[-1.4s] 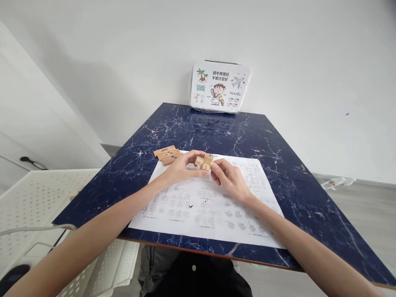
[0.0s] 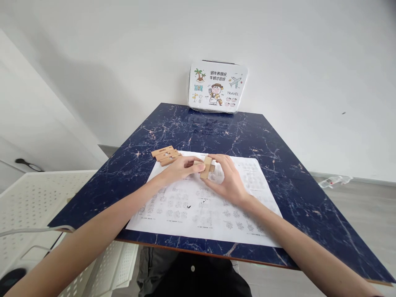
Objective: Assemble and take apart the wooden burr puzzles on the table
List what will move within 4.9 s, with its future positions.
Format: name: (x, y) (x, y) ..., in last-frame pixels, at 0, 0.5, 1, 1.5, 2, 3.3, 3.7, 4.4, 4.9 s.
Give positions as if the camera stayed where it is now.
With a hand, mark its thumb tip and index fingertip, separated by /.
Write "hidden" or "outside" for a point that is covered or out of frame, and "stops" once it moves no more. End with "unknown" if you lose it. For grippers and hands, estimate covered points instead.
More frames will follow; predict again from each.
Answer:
pale wooden burr puzzle: (205, 167) (199, 160) (203, 165) (205, 169) (206, 174) (194, 165) (190, 170) (171, 163) (171, 163)
left hand: (205, 167)/(206, 169) (202, 160)/(198, 149) (209, 177)/(205, 159) (204, 174)/(197, 159) (199, 185)/(203, 164) (190, 173)/(201, 164) (197, 173)/(199, 168) (194, 169)/(200, 172) (201, 185)/(201, 188)
right hand: (204, 177)/(206, 158) (201, 180)/(206, 166) (215, 161)/(213, 163) (226, 153)/(219, 158) (216, 162)/(212, 166) (214, 169)/(209, 165) (213, 169)/(209, 166) (212, 171)/(207, 172) (208, 180)/(208, 185)

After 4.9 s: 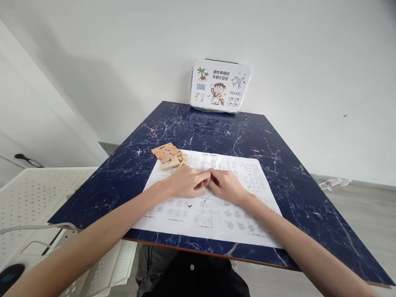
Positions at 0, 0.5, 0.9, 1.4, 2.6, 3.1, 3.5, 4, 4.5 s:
left hand: (202, 184)/(202, 187) (194, 180)/(194, 183) (191, 174)/(191, 178) (196, 178)/(196, 183) (196, 178)/(197, 183) (197, 178)/(197, 183) (197, 178)/(197, 183) (180, 148)/(183, 152) (170, 144)/(166, 146)
right hand: (209, 180)/(209, 185) (209, 179)/(204, 181) (209, 179)/(202, 180) (209, 179)/(208, 183) (209, 179)/(207, 183) (210, 179)/(207, 183) (209, 179)/(206, 183) (209, 179)/(203, 180) (209, 179)/(203, 180)

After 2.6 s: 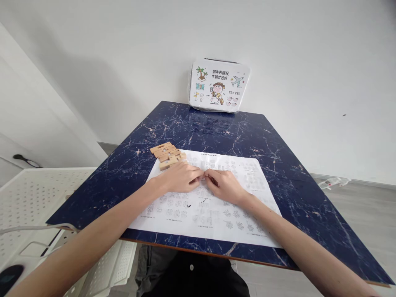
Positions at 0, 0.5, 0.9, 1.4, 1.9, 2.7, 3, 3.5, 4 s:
left hand: (195, 178)/(196, 183) (196, 178)/(197, 182) (196, 178)/(197, 183) (179, 148)/(182, 152) (169, 143)/(165, 146) (169, 141)/(163, 147) (172, 141)/(164, 148) (174, 143)/(164, 148) (178, 147)/(168, 148)

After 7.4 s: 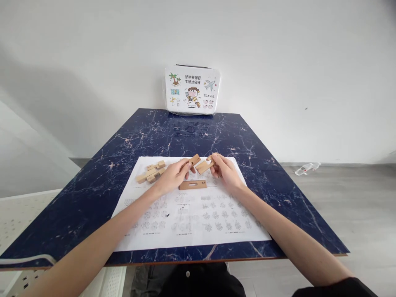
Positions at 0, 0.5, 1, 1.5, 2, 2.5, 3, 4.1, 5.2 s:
flat notched wooden puzzle piece: (205, 165) (204, 165) (207, 162) (205, 152) (198, 159) (199, 160) (200, 160) (199, 164) (202, 164)
flat slotted wooden puzzle piece: (193, 185) (193, 185) (196, 188) (186, 154) (187, 153) (186, 152) (190, 154) (191, 155) (195, 157)
flat slotted wooden puzzle piece: (192, 162) (199, 174) stops
left hand: (193, 164)/(196, 171) (195, 172)/(194, 174) (206, 193)/(191, 188) (189, 158)/(191, 158) (189, 160)/(191, 148) (186, 163)/(189, 145) (189, 164)/(190, 146) (189, 163)/(191, 150) (193, 165)/(194, 153)
right hand: (213, 154)/(210, 163) (212, 153)/(209, 165) (218, 150)/(211, 163) (212, 154)/(208, 157) (204, 160)/(200, 165) (204, 160)/(200, 167) (203, 161)/(200, 166) (201, 165)/(201, 174) (200, 166)/(199, 174)

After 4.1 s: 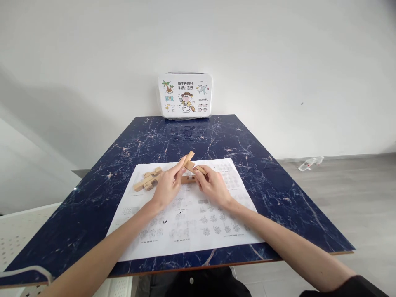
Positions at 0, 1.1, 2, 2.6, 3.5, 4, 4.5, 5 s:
flat notched wooden puzzle piece: (194, 168) (196, 169) (196, 169) (195, 168) (193, 167) (184, 164) (176, 166) (184, 169)
flat slotted wooden puzzle piece: (187, 160) (190, 162) (192, 164) (193, 164) (194, 164) (181, 157) (177, 158) (180, 177)
flat slotted wooden puzzle piece: (189, 179) (189, 179) (189, 179) (189, 179) (189, 179) (185, 182) (194, 166) (188, 164)
left hand: (184, 169)/(186, 155) (188, 171)/(189, 158) (189, 173)/(194, 159) (190, 173)/(194, 159) (191, 175)/(196, 160) (179, 161)/(182, 152) (173, 157)/(177, 155) (181, 161)/(185, 164)
right hand: (196, 170)/(197, 178) (195, 171)/(195, 179) (195, 172)/(192, 176) (195, 171)/(194, 177) (194, 171)/(194, 176) (194, 175)/(194, 172) (200, 167)/(202, 173) (199, 165)/(193, 166)

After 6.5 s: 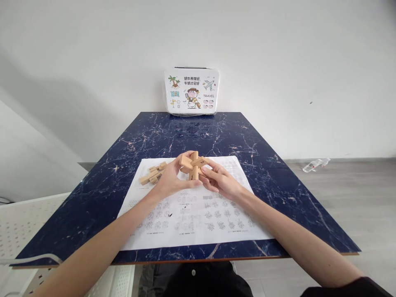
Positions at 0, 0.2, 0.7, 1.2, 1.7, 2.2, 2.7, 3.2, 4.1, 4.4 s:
pale wooden burr puzzle: (153, 174) (153, 174) (153, 174) (153, 174) (156, 173) (157, 177) (180, 195) (180, 210) (191, 214) (193, 221)
flat notched wooden puzzle piece: (197, 163) (196, 162) (227, 150) (233, 153) stops
flat slotted wooden puzzle piece: (194, 167) (195, 165) (226, 151) (232, 153) stops
flat slotted wooden puzzle piece: (190, 164) (190, 162) (227, 149) (234, 153) stops
left hand: (201, 183)/(196, 152) (200, 178)/(197, 152) (195, 164)/(194, 156) (195, 169)/(194, 163) (169, 180)/(161, 160) (164, 184)/(160, 167) (187, 208)/(177, 186) (176, 220)/(170, 215) (197, 232)/(182, 202) (197, 235)/(184, 204)
right hand: (201, 168)/(196, 166) (201, 164)/(203, 173) (222, 150)/(223, 146) (206, 158)/(208, 164) (193, 173)/(198, 179) (191, 174)/(196, 181) (191, 181)/(193, 185) (192, 211)/(189, 201) (214, 205)/(201, 204) (202, 219)/(194, 210)

